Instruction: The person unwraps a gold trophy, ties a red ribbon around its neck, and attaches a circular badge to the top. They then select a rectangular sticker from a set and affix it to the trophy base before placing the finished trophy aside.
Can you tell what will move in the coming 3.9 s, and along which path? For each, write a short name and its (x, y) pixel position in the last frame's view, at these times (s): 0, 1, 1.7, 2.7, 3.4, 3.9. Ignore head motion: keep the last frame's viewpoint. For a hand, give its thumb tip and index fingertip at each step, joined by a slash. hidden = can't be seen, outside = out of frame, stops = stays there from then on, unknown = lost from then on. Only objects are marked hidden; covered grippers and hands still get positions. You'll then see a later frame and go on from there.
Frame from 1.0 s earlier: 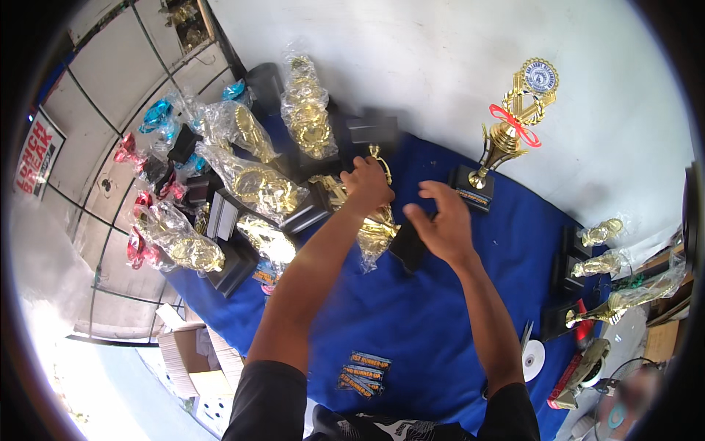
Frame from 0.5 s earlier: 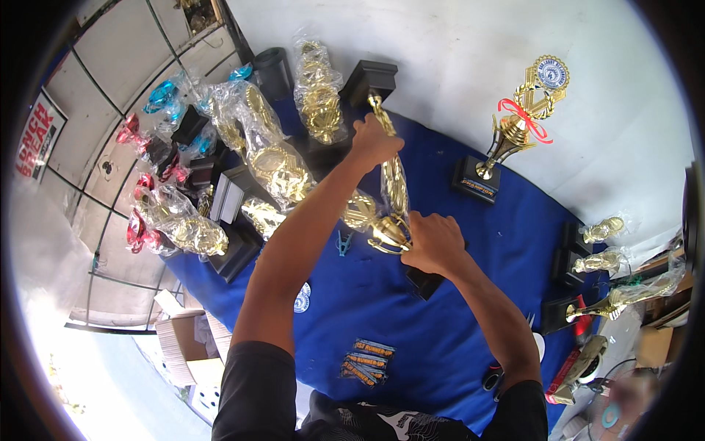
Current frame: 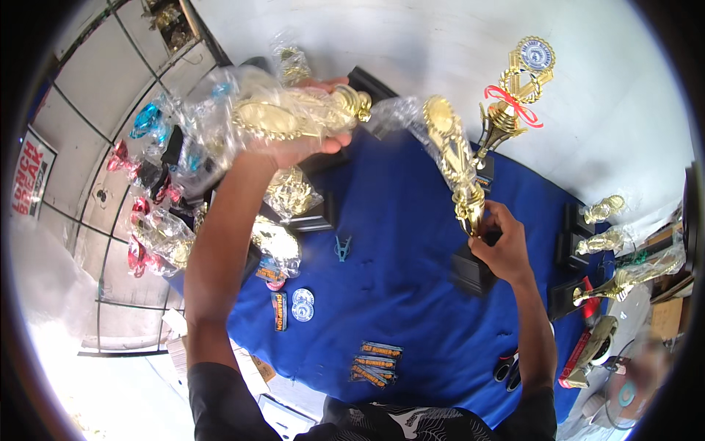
gold trophy with black base: (467, 198) (393, 257) (472, 304) (459, 360) (467, 350) (433, 381)
plastic-wrapped gold trophy: (314, 112) (291, 119) (318, 125) stops
clear plastic trophy bag: (430, 127) (334, 173) (489, 228) (555, 301) (629, 316) (494, 349)
left hand: (313, 81)/(340, 80) (303, 160)/(281, 159) (443, 330)/(444, 290) (422, 393)/(430, 376) (468, 369)/(464, 358) (490, 389)/(493, 348)
right hand: (474, 240)/(478, 208) (395, 271)/(412, 250) (446, 333)/(463, 310) (638, 298)/(631, 289) (607, 307)/(621, 289) (466, 371)/(466, 342)

